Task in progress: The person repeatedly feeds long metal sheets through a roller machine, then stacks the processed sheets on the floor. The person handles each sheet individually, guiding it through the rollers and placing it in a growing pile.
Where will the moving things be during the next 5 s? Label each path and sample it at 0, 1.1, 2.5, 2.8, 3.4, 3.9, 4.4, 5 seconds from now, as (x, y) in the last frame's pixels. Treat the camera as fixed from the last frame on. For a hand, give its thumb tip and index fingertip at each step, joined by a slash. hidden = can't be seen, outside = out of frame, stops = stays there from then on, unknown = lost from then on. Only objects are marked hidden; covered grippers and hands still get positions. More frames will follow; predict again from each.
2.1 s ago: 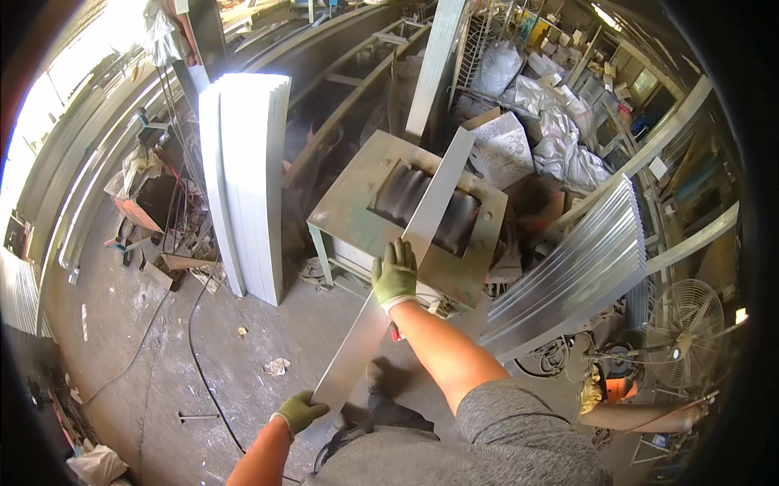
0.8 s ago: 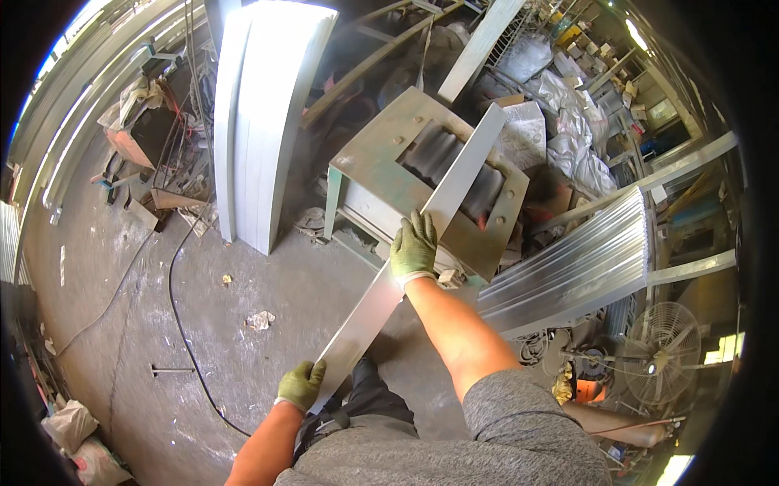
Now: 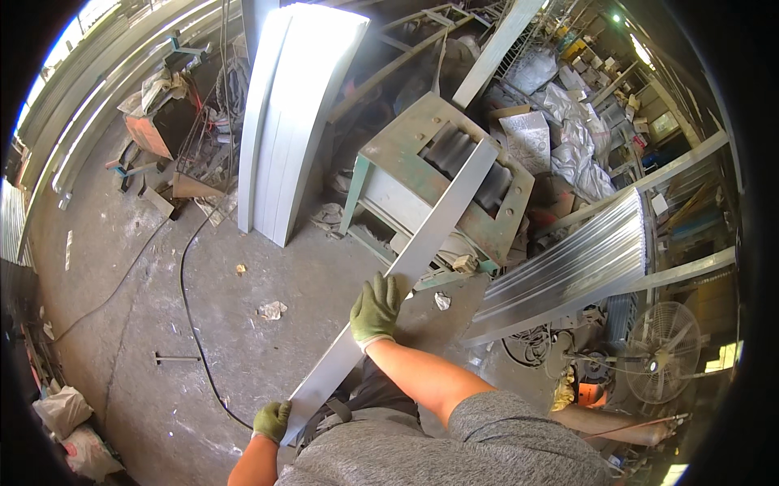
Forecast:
long flat silver metal bar: (385, 298) (427, 224) (435, 228) (439, 219) (478, 159) (488, 142) (487, 140) (479, 157)
left hand: (289, 403)/(284, 413) (337, 343)/(319, 345) (360, 337)/(343, 341) (363, 324)/(344, 329) (431, 222)/(410, 230) (454, 187)/(430, 196) (448, 192)/(424, 199) (421, 238)/(403, 245)
right hand: (360, 296)/(367, 282) (408, 226)/(418, 207) (406, 258)/(422, 241) (411, 248)/(426, 231) (446, 206)/(452, 196) (462, 177)/(466, 171) (458, 180)/(461, 173) (458, 171)/(467, 162)

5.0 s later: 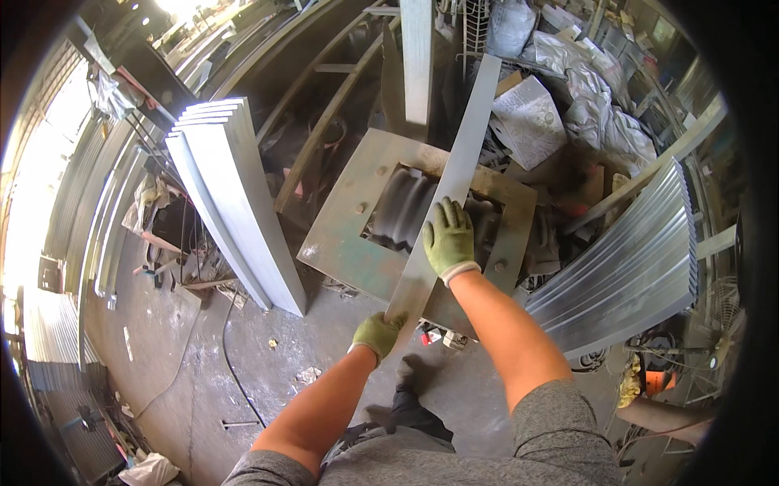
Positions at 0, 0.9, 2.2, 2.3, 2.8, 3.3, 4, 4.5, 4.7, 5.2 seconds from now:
long flat silver metal bar: (453, 192) (420, 296) (357, 276) (358, 244) (228, 354) (338, 398) (391, 330) (393, 345) (387, 362) (372, 388)
left hand: (403, 315)/(391, 320) (365, 414)/(356, 413) (313, 433)/(309, 420) (332, 421)/(320, 404) (175, 449)/(133, 458) (256, 461)/(246, 446) (342, 428)/(336, 426) (351, 433)/(345, 425) (346, 444)/(341, 437) (333, 467)/(326, 461)
right hand: (427, 224)/(438, 206) (387, 326)/(409, 300) (323, 390)/(326, 364) (321, 394)/(323, 372) (398, 409)/(397, 398) (373, 395)/(357, 390) (403, 280)/(403, 273) (414, 279)/(408, 271) (407, 301)/(401, 294) (377, 357)/(373, 350)

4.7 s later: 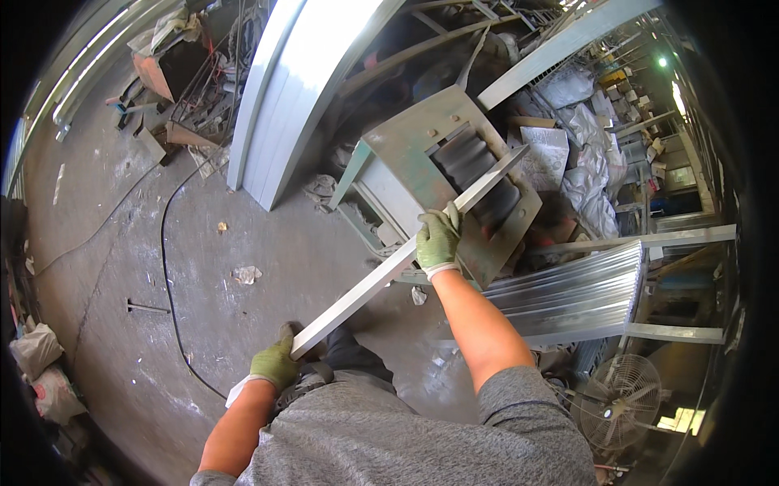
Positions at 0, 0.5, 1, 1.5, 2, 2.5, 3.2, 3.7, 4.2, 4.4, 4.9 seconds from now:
long flat silver metal bar: (383, 275) (354, 297) (395, 256) (421, 241) (405, 256) (364, 293) (334, 309) (398, 257) (399, 261) (380, 281) (341, 314)
left hand: (299, 354)/(292, 346) (267, 382)/(259, 373) (301, 338)/(289, 324) (366, 294)/(347, 295) (327, 310)/(318, 317) (283, 343)/(280, 347) (234, 377)/(234, 380) (330, 317)/(323, 309) (331, 346)/(327, 322) (309, 360)/(312, 345) (264, 393)/(261, 373)
right hand: (424, 226)/(423, 218) (377, 266)/(377, 257) (426, 214)/(429, 204) (444, 184)/(445, 182) (416, 210)/(420, 210) (375, 248)/(380, 246) (310, 305)/(317, 294) (405, 218)/(415, 234) (392, 222)/(404, 238) (367, 246)/(380, 264) (308, 301)/(326, 315)

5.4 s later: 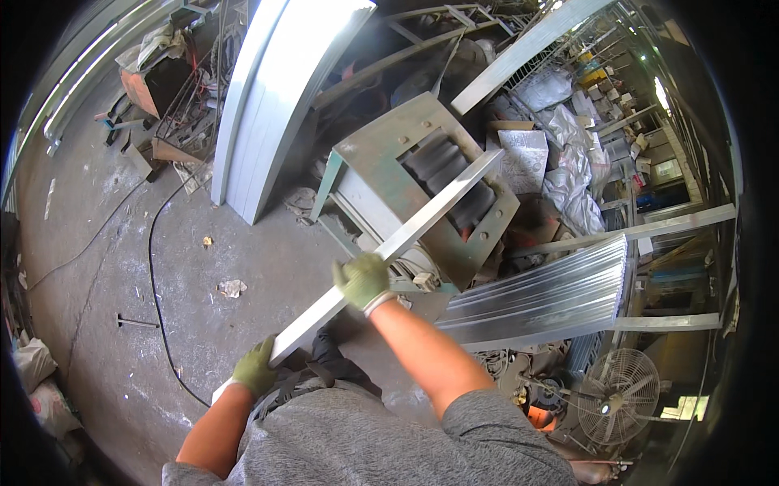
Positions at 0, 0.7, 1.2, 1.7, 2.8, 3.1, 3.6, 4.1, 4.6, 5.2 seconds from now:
long flat silver metal bar: (348, 289) (386, 258) (381, 266) (349, 290) (303, 321) (294, 307) (322, 303) (319, 261) (285, 163) (177, 58)
left hand: (281, 368)/(271, 341) (318, 325)/(308, 323) (321, 315)/(310, 326) (293, 336)/(286, 344) (225, 390)/(220, 394) (209, 393)/(202, 397) (210, 361)/(199, 356) (289, 288)/(258, 214) (308, 178)/(276, 123) (209, 59)/(188, 44)
right hand: (333, 264)/(348, 279) (378, 209)/(385, 219) (378, 213)/(390, 227) (353, 235)/(366, 248) (267, 307)/(274, 307) (316, 275)/(344, 255) (456, 221)/(432, 209) (301, 272)/(304, 251) (333, 266)/(329, 261) (405, 328)/(405, 329)

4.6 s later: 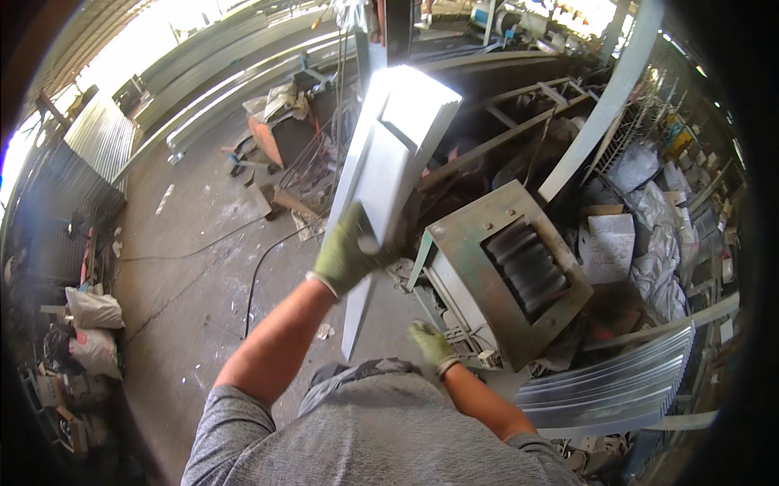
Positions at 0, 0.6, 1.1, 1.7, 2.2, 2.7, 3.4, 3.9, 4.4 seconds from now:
long flat silver metal bar: (368, 237) (301, 139) (325, 144) (347, 143) (359, 142) (354, 151) (350, 174) stops
left hand: (393, 250)/(373, 204) (327, 138)/(310, 121) (347, 151)/(334, 131) (367, 151)/(348, 129) (378, 143)/(362, 122) (369, 141)/(355, 126) (330, 290)/(326, 273) (312, 291)/(301, 270) (299, 310)/(286, 287)
right hand: (411, 329)/(410, 325) (467, 402)/(467, 403) (439, 373)/(444, 374) (428, 367)/(434, 370) (420, 376)/(426, 380) (409, 366)/(414, 375) (503, 428)/(509, 443) (600, 416)/(607, 440) (611, 410)/(616, 433)

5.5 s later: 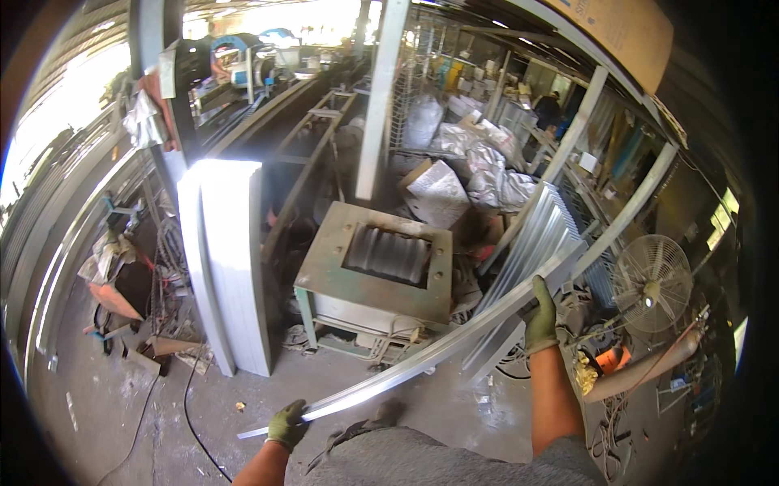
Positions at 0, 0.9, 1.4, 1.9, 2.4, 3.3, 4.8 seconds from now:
long flat silver metal bar: (432, 355) (383, 326) (393, 320) (390, 347) (372, 389) (395, 320) (414, 239)
left hand: (314, 425)/(303, 400) outside (347, 479)/(332, 479) outside outside (359, 452)/(348, 455) (376, 326)/(368, 331)
right hand: (537, 279)/(528, 275) (378, 312)/(375, 318) (385, 282)/(381, 299) (382, 299)/(383, 313) (367, 343)/(367, 350) (401, 294)/(394, 319) (460, 396)/(459, 404)

